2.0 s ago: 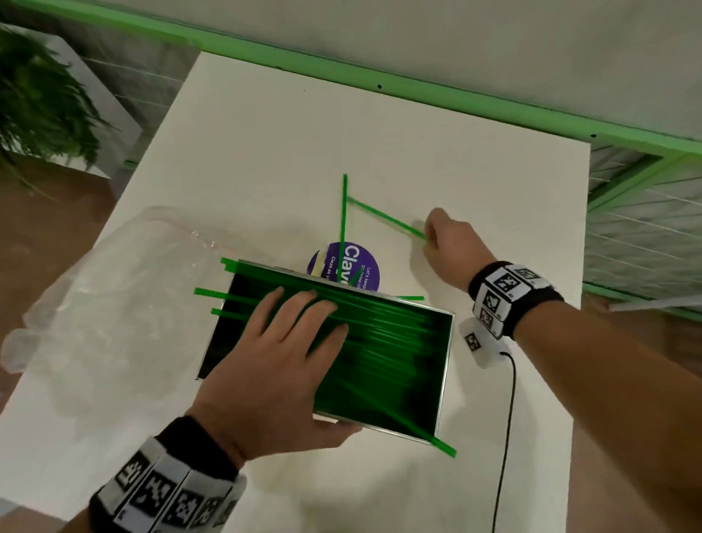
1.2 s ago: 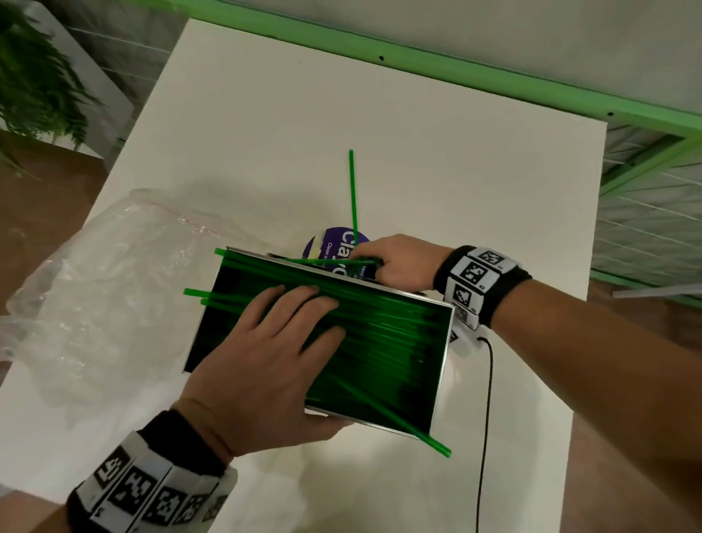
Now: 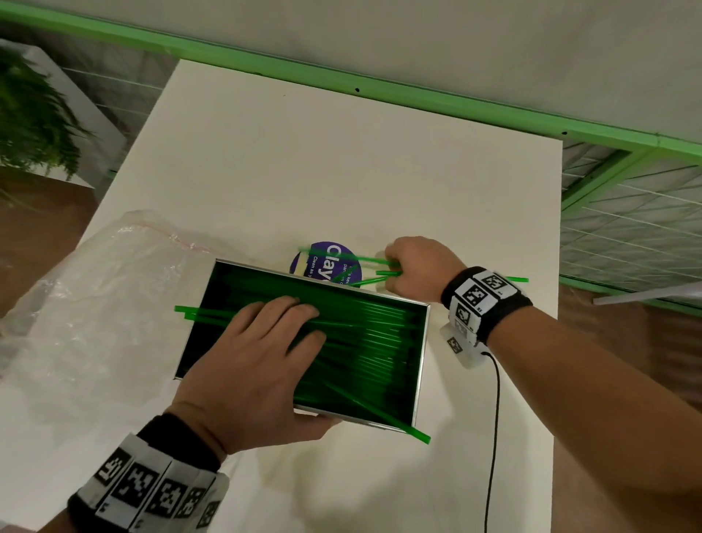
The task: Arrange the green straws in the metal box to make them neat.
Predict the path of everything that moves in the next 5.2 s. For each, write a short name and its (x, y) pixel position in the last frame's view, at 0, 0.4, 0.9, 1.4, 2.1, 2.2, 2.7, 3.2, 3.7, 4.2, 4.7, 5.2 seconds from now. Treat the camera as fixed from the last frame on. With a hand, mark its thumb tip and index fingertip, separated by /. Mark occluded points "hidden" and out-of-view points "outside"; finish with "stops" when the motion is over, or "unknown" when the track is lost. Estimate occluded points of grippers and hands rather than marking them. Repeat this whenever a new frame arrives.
small bunch of green straws: (378, 266) (361, 272) (363, 274) (456, 203) (612, 157) outside (245, 238) (303, 299) hidden hidden hidden hidden
pile of green straws: (329, 339) (329, 339) (329, 339) (328, 345) (303, 359) (309, 365) (247, 355) (280, 330) (285, 342) (286, 342) (298, 339) (300, 353)
left hand: (337, 412)/(306, 349) (338, 412)/(307, 349) (336, 411)/(307, 348) (342, 416)/(314, 347) (345, 361)/(345, 354) (332, 338)/(337, 325) (219, 319)/(220, 254) (173, 304)/(133, 228) (254, 313)/(253, 260) (251, 291)/(264, 279) (291, 397)/(290, 328) (285, 402)/(304, 302)
right hand: (389, 281)/(398, 278) (372, 288)/(344, 253) (366, 277)/(362, 274) (494, 260)/(503, 272) (479, 280)/(486, 311) (548, 277)/(589, 335) (279, 298)/(287, 320) (343, 360)/(343, 326) (326, 364)/(341, 301) (308, 369)/(330, 308) (321, 369)/(316, 333) (296, 442)/(302, 431)

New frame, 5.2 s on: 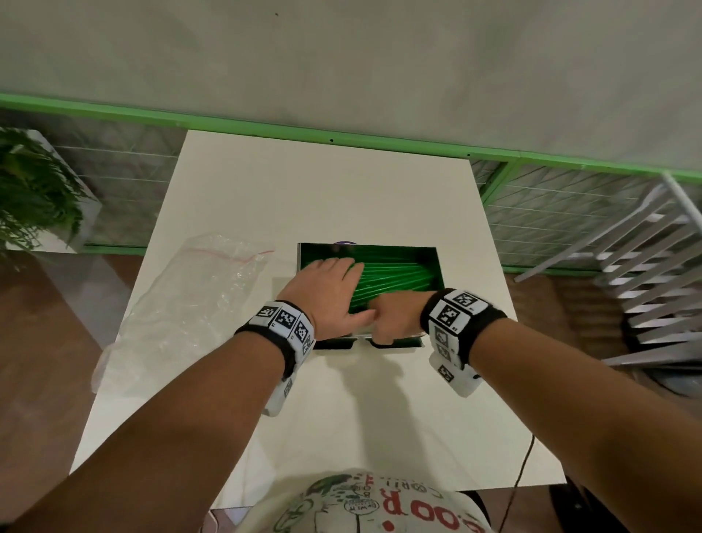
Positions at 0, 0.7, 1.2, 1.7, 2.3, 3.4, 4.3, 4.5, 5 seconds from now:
pile of green straws: (378, 279) (362, 288) (363, 286) (362, 288) (359, 285) (370, 291) (367, 284) (363, 283) (374, 278)
left hand: (375, 313)/(358, 264) (377, 319)/(350, 268) (377, 321)/(345, 286) (377, 319)/(349, 282) (377, 319)/(349, 281) (377, 318)/(353, 273) (317, 259)/(320, 243) (282, 271)/(290, 259) (318, 281)/(315, 272)
right hand: (386, 340)/(386, 333) (371, 301)/(361, 275) (385, 306)/(367, 276) (374, 308)/(363, 268) (374, 307)/(362, 265) (374, 294)/(375, 286) (401, 312)/(391, 316) (391, 297)/(379, 297) (456, 314)/(443, 309)

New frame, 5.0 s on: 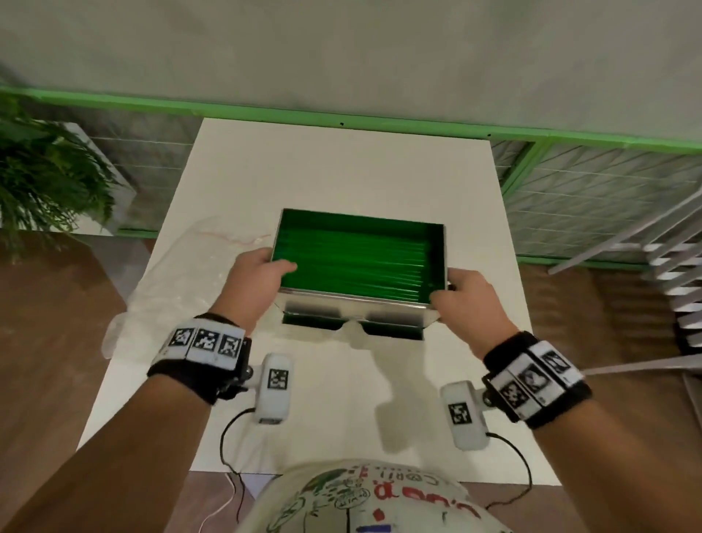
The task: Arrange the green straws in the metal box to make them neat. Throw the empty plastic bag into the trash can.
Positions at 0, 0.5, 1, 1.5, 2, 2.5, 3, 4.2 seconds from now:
metal box: (359, 271) (373, 304) (377, 305) (387, 296) (365, 272) (353, 262) (358, 268) (358, 268)
clear plastic bag: (184, 280) (184, 280) (184, 280) (184, 280) (184, 280) (184, 280) (184, 280) (218, 263)
pile of green straws: (359, 262) (372, 285) (373, 288) (381, 288) (362, 263) (352, 256) (353, 258) hidden
left hand: (299, 262)/(300, 254) (291, 298)/(296, 297) (278, 310)/(283, 306) (302, 307)/(301, 320) (292, 275)/(310, 265) (286, 271)/(302, 241) (274, 239)/(269, 231) (118, 380)/(109, 258)
right hand: (443, 301)/(431, 295) (467, 305)/(462, 305) (466, 304)/(459, 309) (469, 299)/(442, 280) (443, 276)/(423, 258) (431, 272)/(410, 250) (431, 273)/(419, 263) (114, 243)/(78, 253)

